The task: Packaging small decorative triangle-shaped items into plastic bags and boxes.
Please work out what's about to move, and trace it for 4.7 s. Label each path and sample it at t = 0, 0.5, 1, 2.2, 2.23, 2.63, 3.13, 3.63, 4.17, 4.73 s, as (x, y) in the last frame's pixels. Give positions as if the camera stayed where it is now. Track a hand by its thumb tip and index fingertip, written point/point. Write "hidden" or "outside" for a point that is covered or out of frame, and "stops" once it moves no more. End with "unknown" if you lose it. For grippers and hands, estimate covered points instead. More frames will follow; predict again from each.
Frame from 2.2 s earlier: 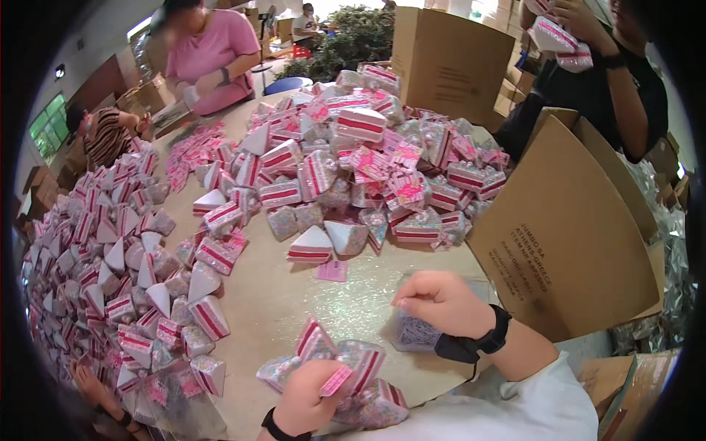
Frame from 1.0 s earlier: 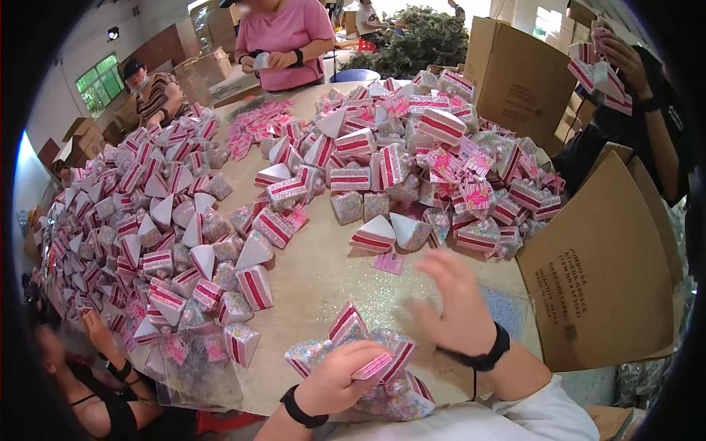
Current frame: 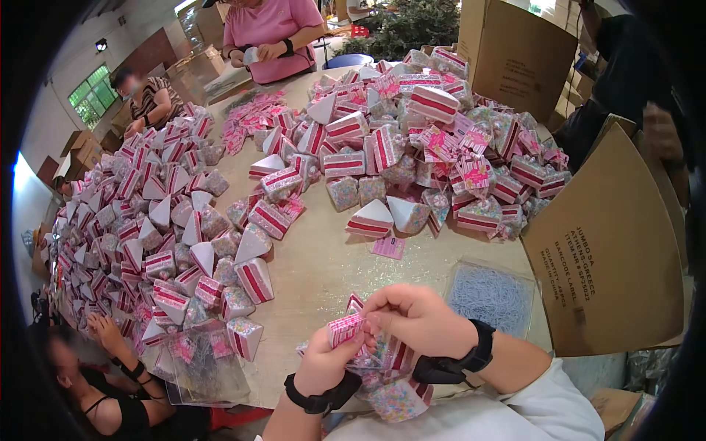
bunch of glittery cake-slice ornaments with pink tags: (373, 362) (369, 356) (363, 356) (362, 356) (362, 356) (364, 353) (359, 352) (363, 347) (367, 339) (365, 347)
left hand: (358, 337)/(369, 328) (364, 336)/(376, 329) (372, 351)/(375, 321) (368, 351)/(374, 318) (368, 351)/(374, 318) (354, 333)/(359, 307) (374, 347)/(384, 326) (406, 334)/(414, 319) (389, 325)/(397, 318) (319, 333)/(324, 329)
right hand: (370, 321)/(362, 319) (390, 284)/(362, 272) (387, 309)/(368, 263) (385, 319)/(374, 308) (385, 319)/(375, 309) (381, 330)/(373, 321) (374, 338)/(381, 334) (401, 321)/(394, 313) (399, 334)/(391, 324) (401, 337)/(381, 324)

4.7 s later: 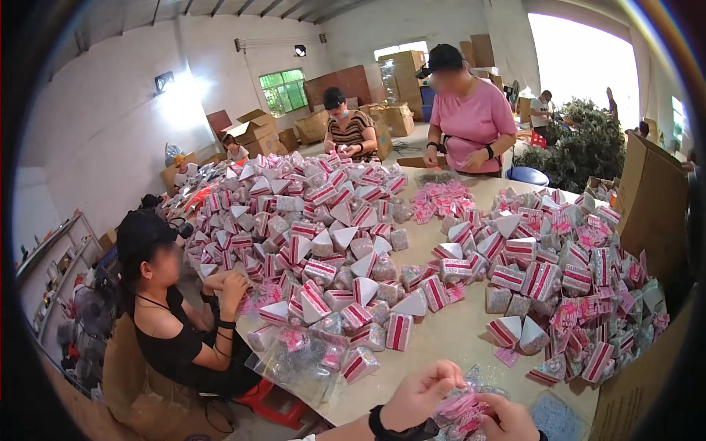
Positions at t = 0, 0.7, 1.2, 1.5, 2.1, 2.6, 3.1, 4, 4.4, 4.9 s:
bunch of glittery cake-slice ornaments with pink tags: (466, 410) (443, 424) (453, 411) (457, 404) (458, 404) (461, 404) (479, 397) (469, 401) stops
thin pale blue string: hidden hidden hidden hidden (504, 410) (506, 408) (476, 392) hidden hidden hidden
left hand: (451, 383)/(453, 383) (437, 404)/(437, 396) (464, 408)/(469, 401) (476, 412)/(483, 403) (471, 422)/(482, 412) (468, 422)/(478, 412) (339, 382)/(332, 359) (491, 410)/(500, 390) (486, 409)/(498, 391) (485, 409)/(496, 378)
right hand: (487, 417)/(482, 402) (452, 415)/(443, 413) (486, 431)/(476, 425) (493, 426)/(486, 423) (532, 392)/(531, 388) (543, 388)/(540, 382) (491, 414)/(494, 404) (493, 424)/(499, 415) (490, 421)/(494, 412) (484, 418)/(488, 406)

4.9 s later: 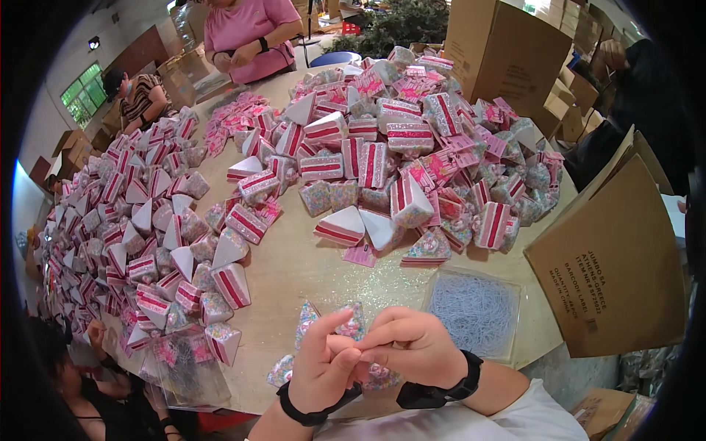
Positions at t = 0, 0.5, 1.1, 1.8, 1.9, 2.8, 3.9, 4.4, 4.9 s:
bunch of glittery cake-slice ornaments with pink tags: (333, 351) (333, 350) (343, 350) (296, 317) (285, 320) (338, 349) (342, 295) (346, 328) (365, 358)
thin pale blue string: hidden hidden (394, 330) (348, 349) (340, 353) hidden hidden hidden hidden
left hand: (354, 352)/(345, 307) (356, 344)/(353, 299) (350, 357)/(353, 347) (297, 411)/(223, 344) (269, 413)/(208, 358) (286, 404)/(297, 375) (356, 350)/(349, 353) (343, 382)/(329, 391) (194, 420)/(213, 426)
right hand: (364, 361)/(358, 346) (368, 347)/(366, 343) (458, 280)/(453, 283) (430, 298)/(428, 303) (434, 337)/(432, 338) (355, 401)/(351, 398) (366, 383)/(366, 381) (361, 393)/(354, 389) (332, 408)/(334, 404)

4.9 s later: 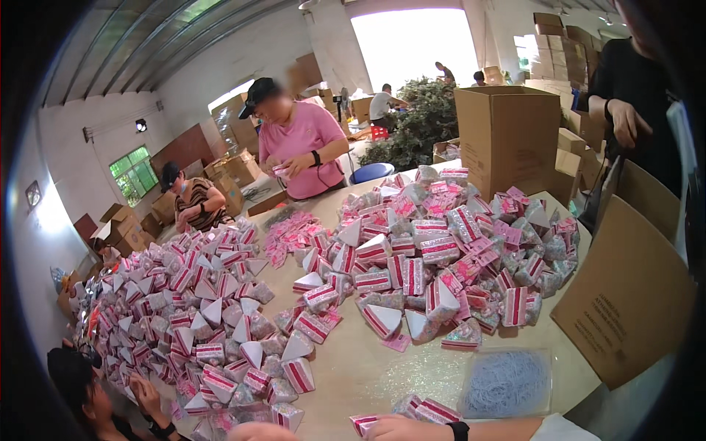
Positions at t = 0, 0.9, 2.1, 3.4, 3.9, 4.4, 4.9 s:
bunch of glittery cake-slice ornaments with pink tags: (408, 419) (468, 192) hidden hidden hidden hidden hidden
glittery cake-slice ornament: (299, 375) (299, 375) (383, 408) (396, 440) outside (393, 428) (388, 430)
glittery cake-slice ornament: (287, 417) (287, 417) (287, 417) (287, 417) (282, 419) (316, 417) (353, 402)
left hand: outside outside (368, 414)/(359, 385) outside/(379, 440) (284, 437)/(266, 423) (329, 434)/(302, 412) (346, 421)/(333, 402)
right hand: outside (489, 205)/(492, 204) (524, 364)/(523, 354) (468, 413)/(470, 404) outside/(415, 433) (426, 432)/(420, 414) outside/(400, 426)

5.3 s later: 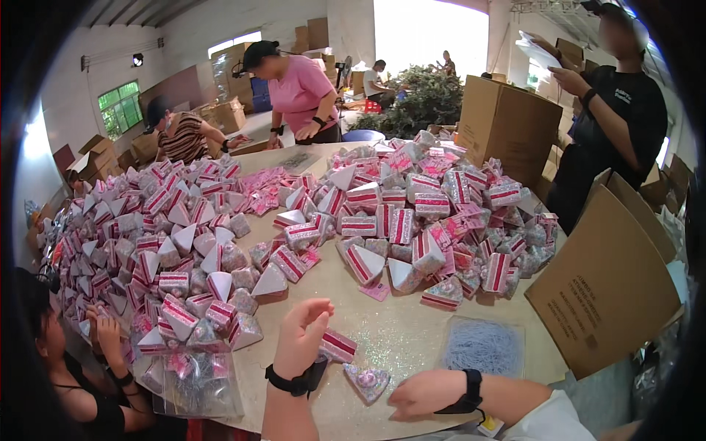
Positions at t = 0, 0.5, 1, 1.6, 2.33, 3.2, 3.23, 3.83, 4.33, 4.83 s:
glittery cake-slice ornament: (270, 282) (280, 315) (296, 308) (74, 388) hidden hidden hidden hidden hidden hidden
glittery cake-slice ornament: (289, 263) (289, 263) (305, 288) (384, 151) hidden hidden hidden (391, 376) stops
pink paper tag: hidden hidden hidden hidden hidden hidden hidden hidden (274, 312) (284, 329)
left hand: (322, 314)/(325, 302) (282, 343)/(265, 326) (290, 324)/(284, 301) (92, 319)/(46, 328) (339, 424)/(329, 395) (339, 430)/(330, 402) (339, 430)/(329, 405) (306, 324)/(296, 310) (321, 372)/(309, 357) (351, 414)/(347, 384)
right hand: (398, 409)/(390, 398) (315, 330)/(311, 296) (304, 304)/(306, 275) (321, 191)/(429, 149) (326, 287)/(330, 282) (331, 349)/(329, 333) (342, 361)/(338, 344) (312, 303)/(316, 291) (316, 333)/(310, 323) (298, 342)/(296, 336)

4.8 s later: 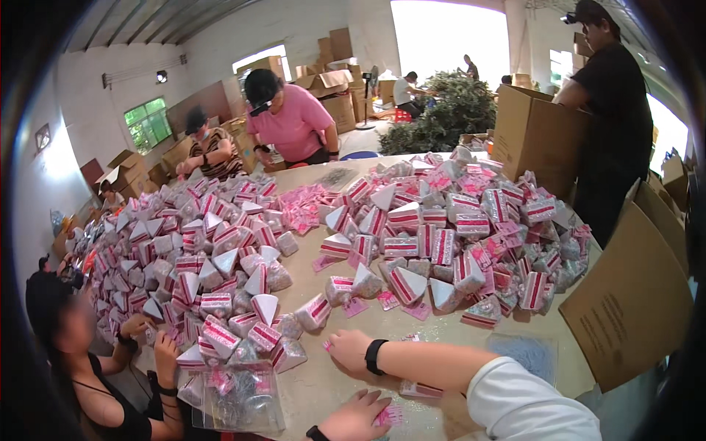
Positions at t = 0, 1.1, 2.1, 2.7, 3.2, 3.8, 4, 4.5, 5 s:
glittery cake-slice ornament: hidden hidden hidden hidden outside (353, 357) (361, 351) (342, 364) (401, 364)
glittery cake-slice ornament: hidden (443, 371) (472, 365) (472, 365) (472, 365) (472, 365) (472, 365) (472, 365) hidden
pink paper tag: (329, 346) (413, 342) (415, 337) (428, 336) (446, 334) (413, 339) (409, 332) (400, 348) (400, 339)
left hand: (390, 427)/(388, 399) (400, 437)/(394, 435) outside outside outside (317, 347)/(351, 313) (329, 341)/(353, 306) (321, 351)/(344, 320) (404, 356)/(406, 317)
right hand: (342, 358)/(340, 353) (406, 348)/(416, 336) (414, 339)/(427, 333) (423, 333)/(435, 328) (439, 334)/(451, 327) (408, 329)/(413, 333) (412, 325)/(404, 312) (402, 347)/(391, 341) (411, 347)/(407, 336)

